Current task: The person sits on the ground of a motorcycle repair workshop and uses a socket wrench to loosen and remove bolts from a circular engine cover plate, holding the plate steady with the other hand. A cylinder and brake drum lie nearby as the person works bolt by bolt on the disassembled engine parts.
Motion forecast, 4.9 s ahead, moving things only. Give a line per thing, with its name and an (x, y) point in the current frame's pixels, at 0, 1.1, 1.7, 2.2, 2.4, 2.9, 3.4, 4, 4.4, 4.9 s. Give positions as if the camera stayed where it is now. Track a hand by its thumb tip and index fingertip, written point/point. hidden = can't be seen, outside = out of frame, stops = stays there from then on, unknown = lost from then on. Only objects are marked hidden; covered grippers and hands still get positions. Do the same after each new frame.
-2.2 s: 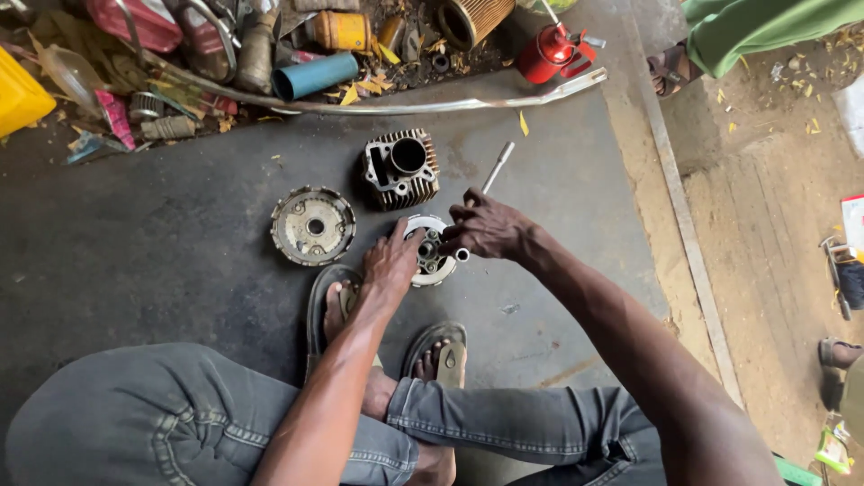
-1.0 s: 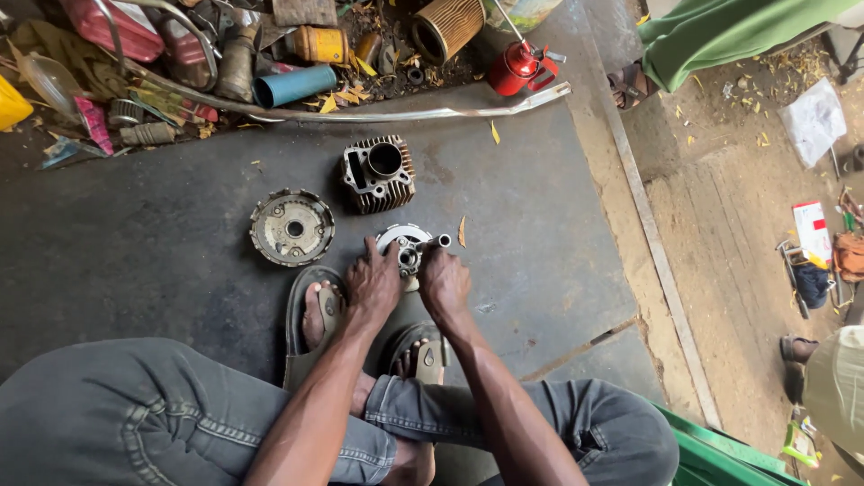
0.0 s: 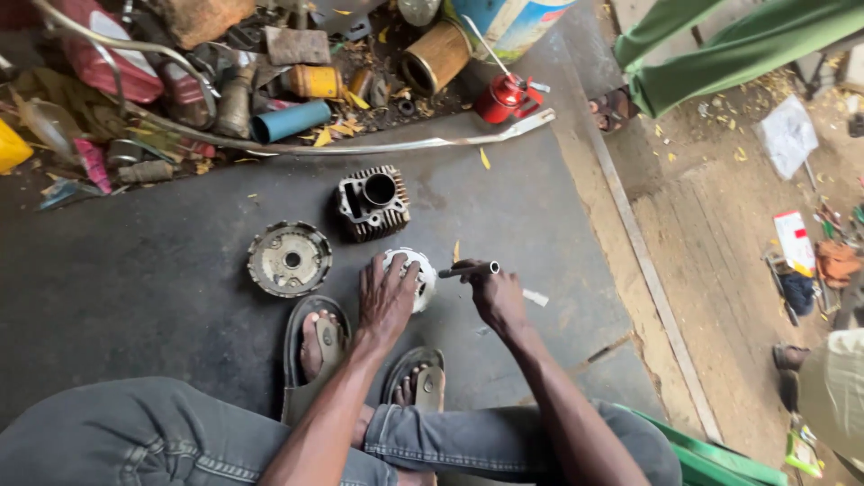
T-handle socket wrench: (475, 271) (459, 277) (466, 283) (452, 282) (453, 281) (461, 285) (432, 286) (434, 276) (446, 274) (437, 280)
round silver clutch plate assembly: (404, 279) (416, 273) (404, 281) (403, 279) (399, 276) (399, 278) (386, 277) (387, 275) (393, 278) (397, 280)
left hand: (413, 286)/(411, 263) (433, 291)/(421, 264) (397, 287)/(418, 275) (414, 285)/(423, 277) (417, 292)/(424, 280) (413, 292)/(411, 271) (400, 303)/(390, 260) (401, 298)/(398, 262) (404, 306)/(400, 266) (412, 303)/(397, 266)
right hand: (478, 282)/(454, 269) (448, 282)/(446, 265) (456, 286)/(454, 274) (444, 284)/(442, 268) (441, 283)/(438, 269) (447, 282)/(446, 266) (412, 284)/(414, 280) (421, 283)/(409, 280) (435, 285)/(418, 279) (423, 278)/(422, 270)

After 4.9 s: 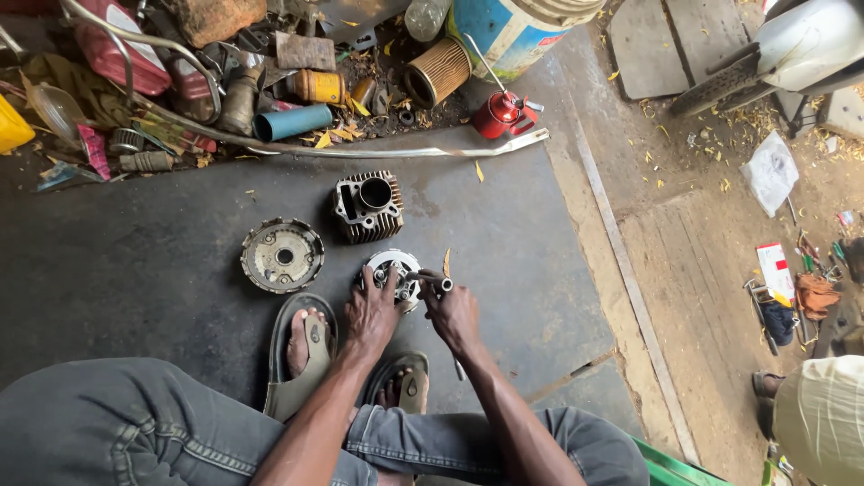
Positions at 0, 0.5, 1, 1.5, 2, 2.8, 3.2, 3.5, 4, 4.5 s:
T-handle socket wrench: (435, 282) (429, 281) (431, 285) (419, 235) (450, 285) (416, 290) (457, 283) (480, 291) (471, 294) (461, 294)
round silver clutch plate assembly: (393, 281) (395, 280) (396, 277) (379, 267) (378, 266) (376, 269) (384, 272) (392, 283) (395, 283) (387, 280)
left hand: (408, 305)/(393, 267) (412, 300)/(397, 266) (393, 278)/(371, 275) (379, 295)/(382, 265) (381, 293)/(391, 281) (388, 288)/(394, 276) (384, 296)/(397, 274) (379, 300)/(400, 285) (397, 290)/(408, 289) (402, 302)/(417, 289)
right hand: (420, 280)/(420, 272) (421, 278)/(422, 280) (427, 284)/(428, 295) (402, 275)/(395, 275) (448, 296)/(435, 264) (417, 294)/(417, 277) (448, 286)/(456, 276) (466, 280)/(482, 281) (456, 287)/(463, 281) (445, 288)/(453, 282)

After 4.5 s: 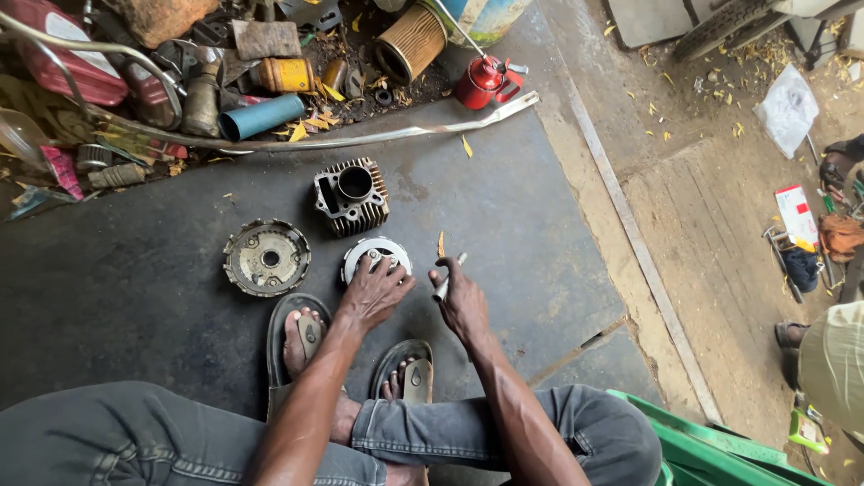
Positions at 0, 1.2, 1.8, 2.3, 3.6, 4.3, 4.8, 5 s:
T-handle socket wrench: (451, 277) (406, 278) (412, 269) (422, 257) (402, 267) (414, 249) (413, 274) (410, 273)
left hand: (394, 290)/(408, 276) (391, 292)/(382, 255) (383, 285)/(381, 254) (371, 283)/(389, 263) (384, 288)/(367, 250) (379, 288)/(376, 250) (390, 292)/(372, 250) (389, 293)/(371, 250)
right hand: (433, 272)/(442, 265) (395, 277)/(399, 278) (406, 272)/(385, 275) (417, 310)/(401, 308) (392, 266)/(394, 264) (406, 285)/(413, 289) (402, 275)/(396, 271) (397, 274)/(396, 270)

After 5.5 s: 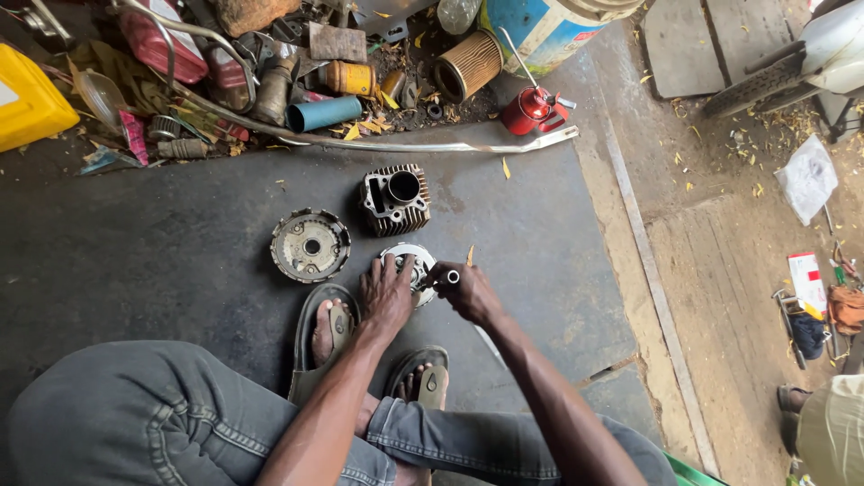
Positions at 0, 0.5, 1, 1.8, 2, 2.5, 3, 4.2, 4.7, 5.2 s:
T-handle socket wrench: (445, 278) (440, 256) (459, 281) (442, 282) (440, 278) (444, 276) (445, 276) (447, 281) (441, 274) (457, 281)
right hand: (442, 279)/(433, 278) (444, 312)/(454, 309) (448, 282)/(441, 275) (435, 275)/(431, 273) (430, 273)/(432, 270) (432, 275)/(429, 276) (441, 275)/(442, 272) (433, 283)/(435, 278) (432, 275)/(444, 288) (443, 274)/(435, 271)

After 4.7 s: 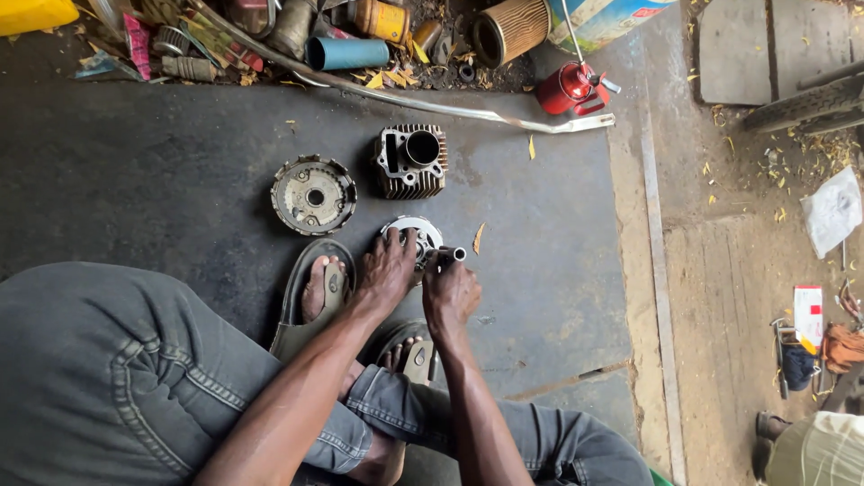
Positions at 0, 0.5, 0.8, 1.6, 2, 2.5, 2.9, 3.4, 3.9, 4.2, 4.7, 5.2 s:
T-handle socket wrench: (445, 255) (461, 265) (463, 248) (457, 264) (458, 262) (484, 254) (486, 271) (484, 274) (477, 275) (458, 274) (441, 267) (456, 274)
left hand: (412, 271)/(410, 229) (410, 269)/(420, 231) (405, 265)/(430, 235) (431, 279)/(415, 230) (432, 276)/(420, 228) (417, 264)/(432, 235) (432, 266)/(439, 258) (433, 278)/(429, 244) (398, 280)/(436, 238) (415, 285)/(422, 232) (415, 285)/(423, 233) (405, 273)/(435, 245)
right hand: (436, 254)/(446, 270) (448, 256)/(439, 250) (451, 272)/(429, 272) (444, 259)/(445, 252) (455, 262)/(450, 253) (464, 265)/(450, 255) (483, 275)/(476, 250) (474, 276)/(472, 256) (462, 272)/(463, 257) (444, 273)/(445, 264) (433, 262)/(431, 262) (448, 273)/(428, 268)

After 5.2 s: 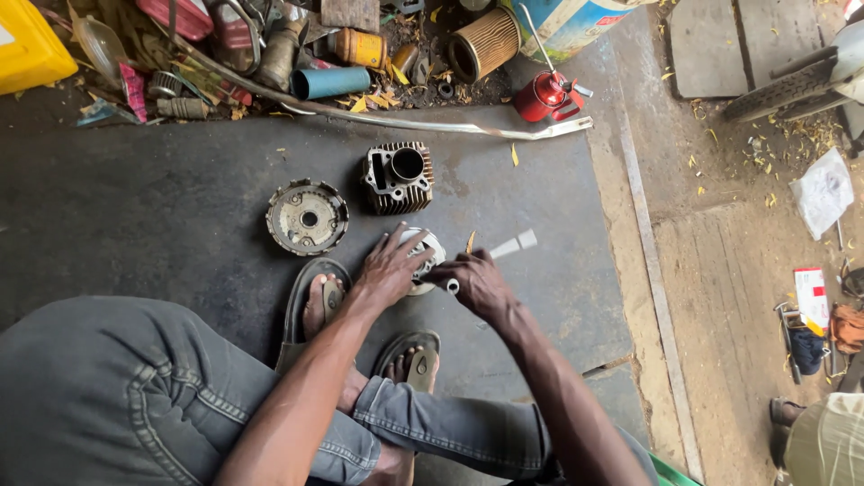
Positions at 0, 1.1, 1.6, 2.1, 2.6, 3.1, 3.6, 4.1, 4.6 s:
T-handle socket wrench: (452, 274) (463, 287) (462, 290) (461, 288) (463, 284) (448, 272) (472, 239) (474, 267) (454, 263)
left hand: (404, 279)/(430, 250) (424, 278)/(426, 273) (422, 281)/(430, 273) (422, 281)/(423, 275) (418, 290)/(431, 249) (426, 295)/(431, 243) (426, 291)/(437, 246) (437, 287)/(428, 238) (435, 279)/(424, 235)
right hand: (445, 274)/(425, 272) (455, 286)/(452, 273) (455, 289)/(451, 275) (454, 289)/(450, 275) (451, 284)/(450, 273) (439, 269)/(438, 271) (451, 275)/(429, 274) (464, 270)/(461, 259) (444, 260)/(445, 255)

